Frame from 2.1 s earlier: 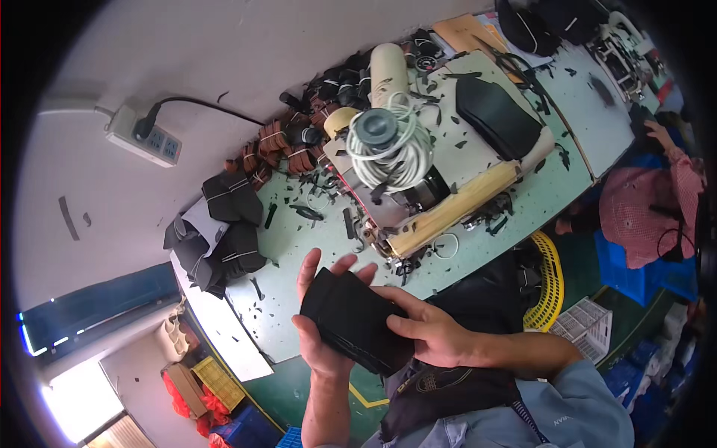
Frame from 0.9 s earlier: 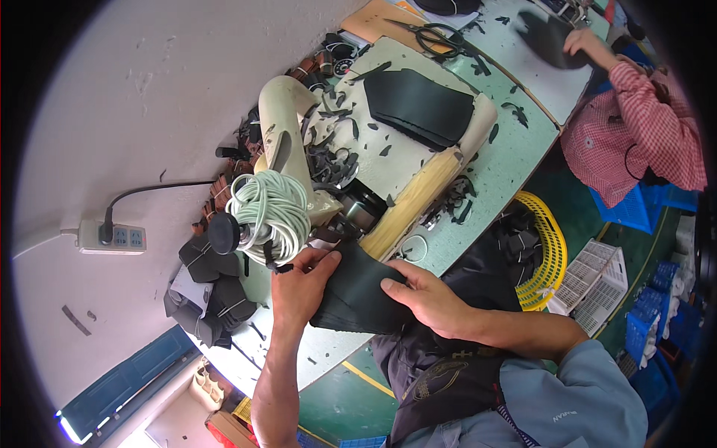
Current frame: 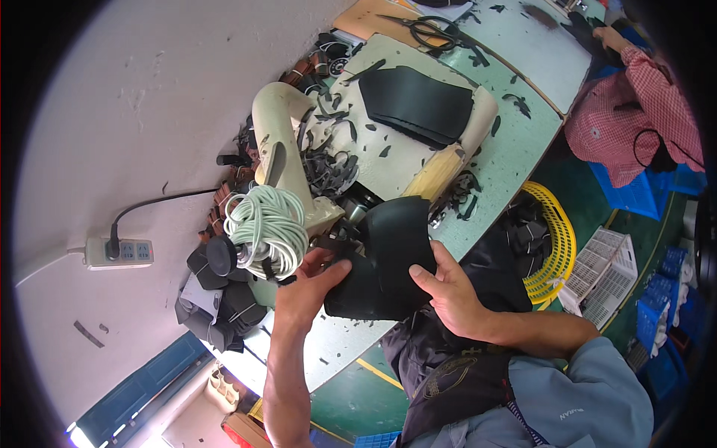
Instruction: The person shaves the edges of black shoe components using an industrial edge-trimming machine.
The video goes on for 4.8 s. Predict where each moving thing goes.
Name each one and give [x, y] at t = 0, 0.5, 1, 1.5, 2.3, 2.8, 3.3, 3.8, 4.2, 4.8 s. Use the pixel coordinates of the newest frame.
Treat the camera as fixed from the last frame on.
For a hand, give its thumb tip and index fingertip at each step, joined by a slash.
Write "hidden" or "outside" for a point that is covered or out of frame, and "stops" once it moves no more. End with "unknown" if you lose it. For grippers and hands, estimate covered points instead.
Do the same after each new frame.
thick stack of black shoe pieces: [383, 264] [387, 262] [388, 259] [403, 256] [434, 362] [386, 291] [398, 261] [396, 261] [395, 254] [402, 236]
left hand: [344, 255]/[337, 253] [346, 257]/[339, 250] [345, 259]/[339, 256] [350, 259]/[342, 250] [424, 376]/[419, 342] [354, 280]/[352, 261] [359, 264]/[357, 257] [354, 261]/[348, 252] [352, 262]/[346, 255] [360, 259]/[355, 246]
right hand: [414, 267]/[405, 240] [422, 268]/[412, 242] [427, 268]/[417, 240] [434, 272]/[426, 236] [440, 364]/[417, 326] [417, 286]/[413, 263] [433, 248]/[429, 227] [434, 253]/[438, 224] [436, 243]/[437, 215] [448, 234]/[449, 204]

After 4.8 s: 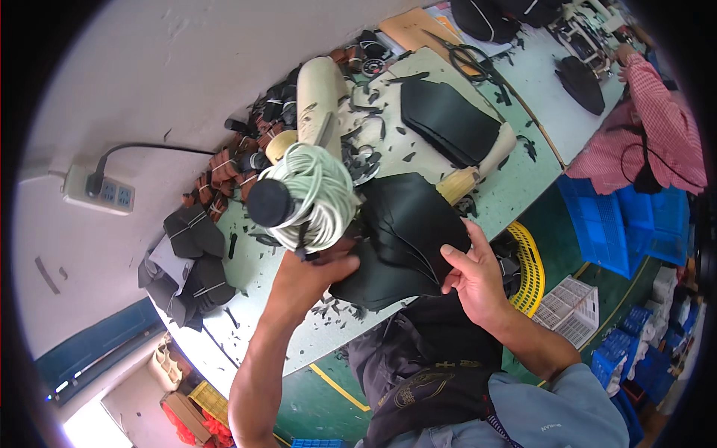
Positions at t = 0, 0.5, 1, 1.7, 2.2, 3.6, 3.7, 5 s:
thick stack of black shoe pieces: [401, 241] [403, 238] [406, 229] [406, 295] [414, 385] [354, 284] [357, 282] [356, 268]
left hand: [356, 255]/[350, 241] [352, 257]/[343, 248] [349, 261]/[338, 252] [418, 321]/[396, 293] [405, 398]/[405, 370] [350, 260]/[344, 254] [348, 258]/[339, 253] [351, 244]/[352, 226]
right hand: [447, 248]/[450, 220] [444, 247]/[446, 223] [449, 243]/[446, 217] [425, 329]/[437, 272] [421, 384]/[400, 351] [431, 205]/[414, 189] [434, 203]/[418, 189] [429, 206]/[400, 209]

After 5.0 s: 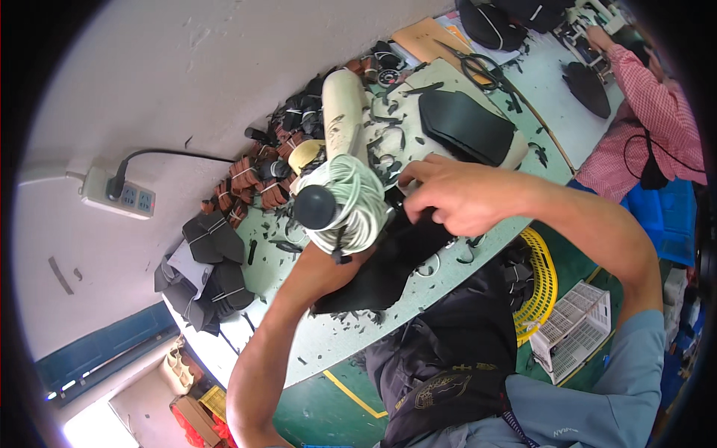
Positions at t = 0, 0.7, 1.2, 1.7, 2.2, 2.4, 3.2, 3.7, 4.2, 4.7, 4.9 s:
thick stack of black shoe pieces: [375, 274] [374, 287] [373, 283] [400, 260] [425, 240] [462, 284] [458, 126] [470, 149] [406, 395] [394, 350] [397, 352]
stack of black shoe pieces: [466, 127] [466, 127] [466, 127] [466, 127] [466, 127] [466, 127] [466, 127] [485, 168] [413, 385] [411, 329] [414, 328]
white rubber band: [427, 264] [427, 264] [427, 264] [427, 264] [427, 264] [427, 264] [427, 264] [427, 264] [427, 264] [420, 297] [416, 312]
left hand: [370, 252]/[370, 235] [368, 262]/[358, 249] [363, 260]/[354, 244] [365, 269]/[355, 262] [379, 265]/[383, 267] [426, 266]/[451, 257] [449, 152]/[457, 151] [465, 163]/[461, 151] [399, 411]/[391, 361] [393, 362]/[391, 325] [398, 367]/[394, 325]
right hand: [444, 214]/[416, 217] [463, 211]/[440, 212] [464, 212]/[435, 210] [467, 210]/[441, 206] [468, 234]/[427, 226] [494, 272]/[459, 275] [457, 118]/[455, 97] [478, 143]/[464, 110] [439, 285]/[436, 273] [419, 335]/[409, 324] [421, 324]/[408, 317]

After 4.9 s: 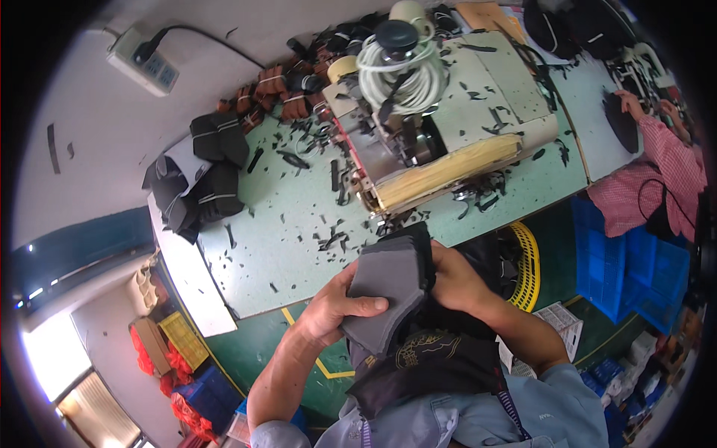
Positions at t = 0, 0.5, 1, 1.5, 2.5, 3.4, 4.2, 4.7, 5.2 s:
thick stack of black shoe pieces: [384, 291] [325, 271] [386, 294] [449, 277] hidden hidden hidden hidden hidden
stack of black shoe pieces: [410, 269] [346, 252] [393, 292] [457, 268] hidden hidden hidden hidden hidden
white rubber band: [415, 253] [396, 291] [413, 297] [444, 273] hidden hidden hidden hidden hidden
thin stack of black leather pieces: [221, 140] [221, 140] [221, 140] [221, 140] [287, 257] [290, 260] [378, 256] [386, 247] [378, 245]
stack of grey-backed black pieces: hidden hidden hidden hidden [305, 262] [298, 253] [371, 252] [325, 244] [332, 248]
left hand: [386, 304]/[387, 263] [337, 297]/[336, 247] [388, 306]/[386, 276] [394, 289]/[391, 250] [290, 262]/[281, 246] [296, 261]/[295, 243] [366, 267]/[362, 258] [318, 245]/[313, 236] [364, 215]/[363, 197]
right hand: [416, 268]/[403, 259] [467, 295]/[469, 293] [444, 317]/[391, 290] [465, 293]/[461, 259] [317, 267]/[321, 250] [400, 244]/[402, 232] [380, 264]/[387, 262] [400, 250]/[401, 239] [402, 243]/[395, 220]

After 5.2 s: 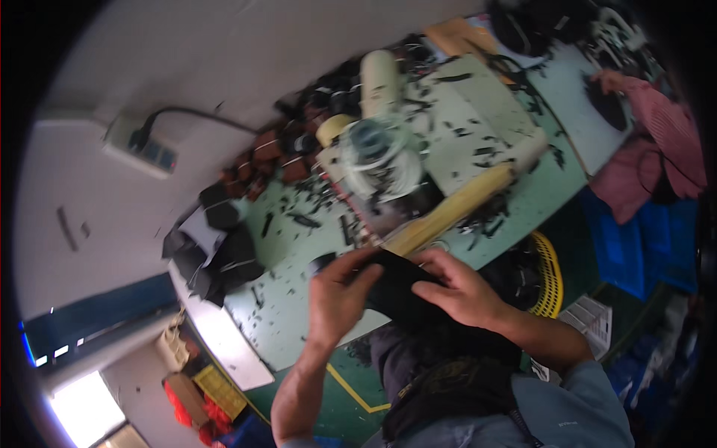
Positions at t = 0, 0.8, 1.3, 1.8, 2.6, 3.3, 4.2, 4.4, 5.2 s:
thin stack of black leather pieces: [398, 289] [422, 263] [435, 239] [459, 238] [402, 279] [418, 250] [393, 264] [381, 256] [419, 232]
left hand: [380, 268]/[377, 250] [382, 230]/[378, 231] [394, 233]/[389, 224] [406, 259]/[397, 244] [391, 237]/[379, 235] [387, 224]/[379, 224] [391, 247]/[385, 240] [385, 230]/[377, 222] [388, 220]/[379, 209]
right hand: [419, 287]/[410, 266] [443, 261]/[428, 254] [462, 252]/[447, 245] [453, 269]/[446, 253] [399, 282]/[383, 289] [424, 265]/[406, 260] [423, 235]/[432, 238] [446, 211]/[443, 195] [460, 210]/[446, 203]

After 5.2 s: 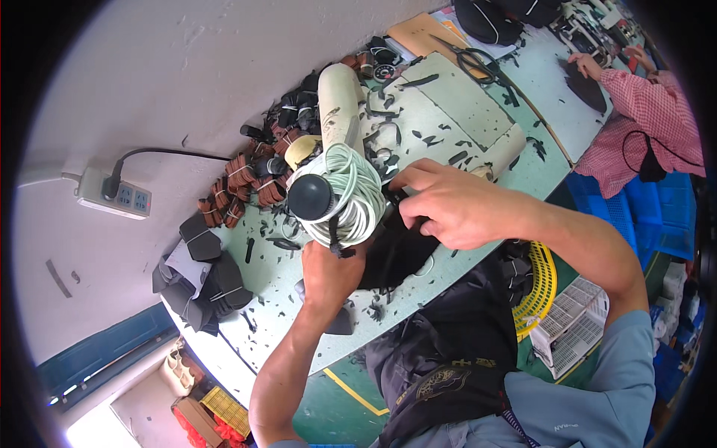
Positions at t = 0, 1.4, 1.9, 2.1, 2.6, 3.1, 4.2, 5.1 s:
thin stack of black leather pieces: [394, 249] [455, 131] stops
stack of grey-backed black pieces: [336, 320] [386, 284] [406, 267] [407, 262] [401, 297] [397, 273] [404, 292] [378, 271]
left hand: [362, 239]/[352, 228] [359, 251]/[351, 246] [366, 251]/[354, 246] [366, 241]/[357, 239] [376, 298]/[375, 271] [363, 249]/[351, 251] [384, 281]/[380, 261] [357, 257]/[351, 254]
right hand: [434, 222]/[418, 217] [403, 282]/[391, 270] [427, 272]/[417, 254] [428, 271]/[417, 253] [427, 285]/[419, 256] [428, 257]/[424, 245] [418, 351]/[420, 337] [460, 213]/[448, 209]

